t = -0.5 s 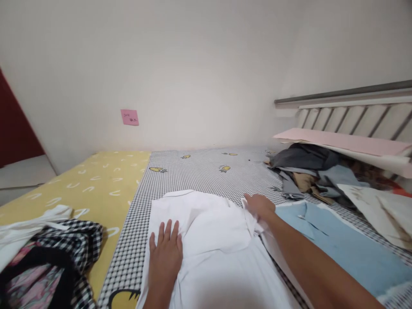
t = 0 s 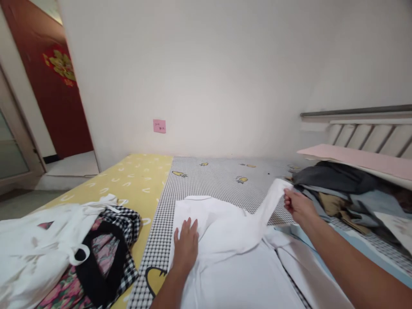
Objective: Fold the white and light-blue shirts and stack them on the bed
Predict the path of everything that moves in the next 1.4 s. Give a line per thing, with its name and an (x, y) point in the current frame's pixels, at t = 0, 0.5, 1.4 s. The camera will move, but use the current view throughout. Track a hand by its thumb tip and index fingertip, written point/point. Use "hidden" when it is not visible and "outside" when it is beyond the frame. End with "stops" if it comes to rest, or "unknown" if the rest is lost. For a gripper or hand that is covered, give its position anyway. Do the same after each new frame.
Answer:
white long-sleeved shirt: (238, 270) outside (226, 308)
left hand: (194, 231)/(197, 220) (156, 272)/(163, 253) (154, 270)/(159, 254)

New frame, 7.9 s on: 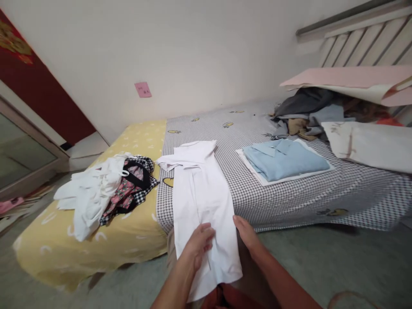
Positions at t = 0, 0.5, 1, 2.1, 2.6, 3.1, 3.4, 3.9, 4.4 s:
white long-sleeved shirt: (202, 202) (203, 202) (203, 203) (206, 207) (203, 209) (205, 212) (203, 207) (202, 203) (195, 190)
left hand: (215, 227)/(210, 224) (229, 230)/(229, 230) (238, 247)/(237, 247) (183, 228)/(179, 228) unknown
right hand: (230, 218)/(228, 221) (237, 229)/(236, 224) (258, 281)/(257, 274) (235, 216)/(232, 221) (242, 244)/(241, 237) (262, 256)/(259, 258) (241, 267)/(235, 260) (235, 276)/(232, 274) (204, 162)/(200, 161)

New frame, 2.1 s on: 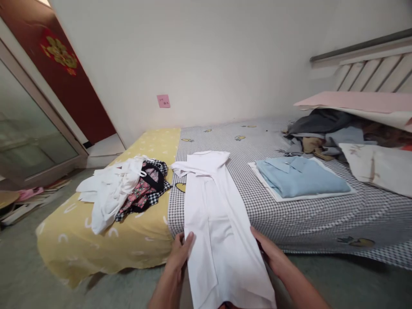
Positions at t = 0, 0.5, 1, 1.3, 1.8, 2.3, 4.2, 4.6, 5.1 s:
white long-sleeved shirt: (216, 216) (213, 217) (216, 221) (213, 215) (212, 211) (205, 197) (215, 178) (202, 186) (203, 192)
right hand: (247, 229)/(243, 234) (255, 257)/(253, 250) (276, 275)/(272, 279) (252, 285)/(246, 276) (246, 294)/(242, 291) (217, 171)/(212, 170) (233, 172)/(233, 168) (214, 179)/(218, 172) (216, 180)/(218, 175)

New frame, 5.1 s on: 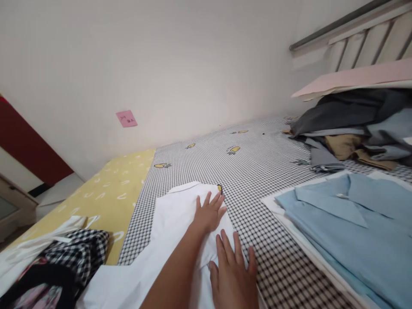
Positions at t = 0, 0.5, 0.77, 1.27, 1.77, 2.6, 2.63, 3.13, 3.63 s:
white long-sleeved shirt: (193, 275) (201, 295) outside outside outside outside outside outside outside
left hand: (225, 209)/(224, 196) (228, 268)/(221, 234) (109, 299)/(131, 278) (71, 296)/(89, 287) outside outside outside (137, 188)/(132, 193) (179, 210)/(179, 203)
right hand: (212, 257)/(215, 235) (215, 262)/(215, 240) (214, 257)/(216, 234) (212, 256)/(215, 234) (213, 259)/(215, 236) (215, 257)/(217, 239) (215, 257)/(217, 238) (219, 255)/(223, 232) (224, 250)/(230, 227)

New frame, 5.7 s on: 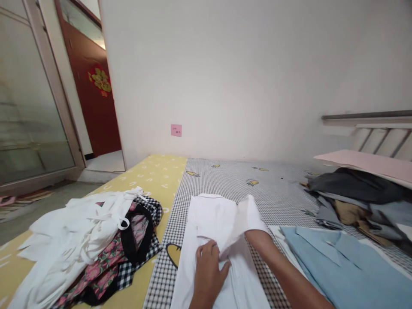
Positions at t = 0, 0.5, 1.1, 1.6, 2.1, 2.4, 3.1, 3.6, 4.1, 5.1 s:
left hand: (222, 260)/(222, 253) (205, 244)/(208, 249) (198, 257)/(201, 239) (198, 257)/(199, 239) (198, 253)/(202, 236) (201, 248)/(201, 236) (206, 256)/(206, 236) (215, 255)/(207, 235) (216, 254)/(210, 241) (216, 255)/(207, 237)

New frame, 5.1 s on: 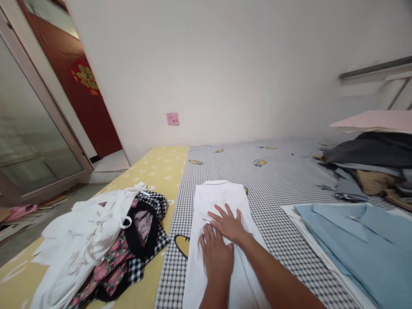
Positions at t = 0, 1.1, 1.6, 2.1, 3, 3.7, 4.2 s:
white long-sleeved shirt: (227, 253) outside outside outside (241, 307) (232, 267) (232, 263)
left hand: (227, 241)/(216, 224) outside outside outside (204, 307)/outside (197, 272)/(193, 256) (235, 279)/(239, 257)
right hand: (211, 220)/(209, 212) outside outside outside outside (266, 267)/(260, 247) unknown

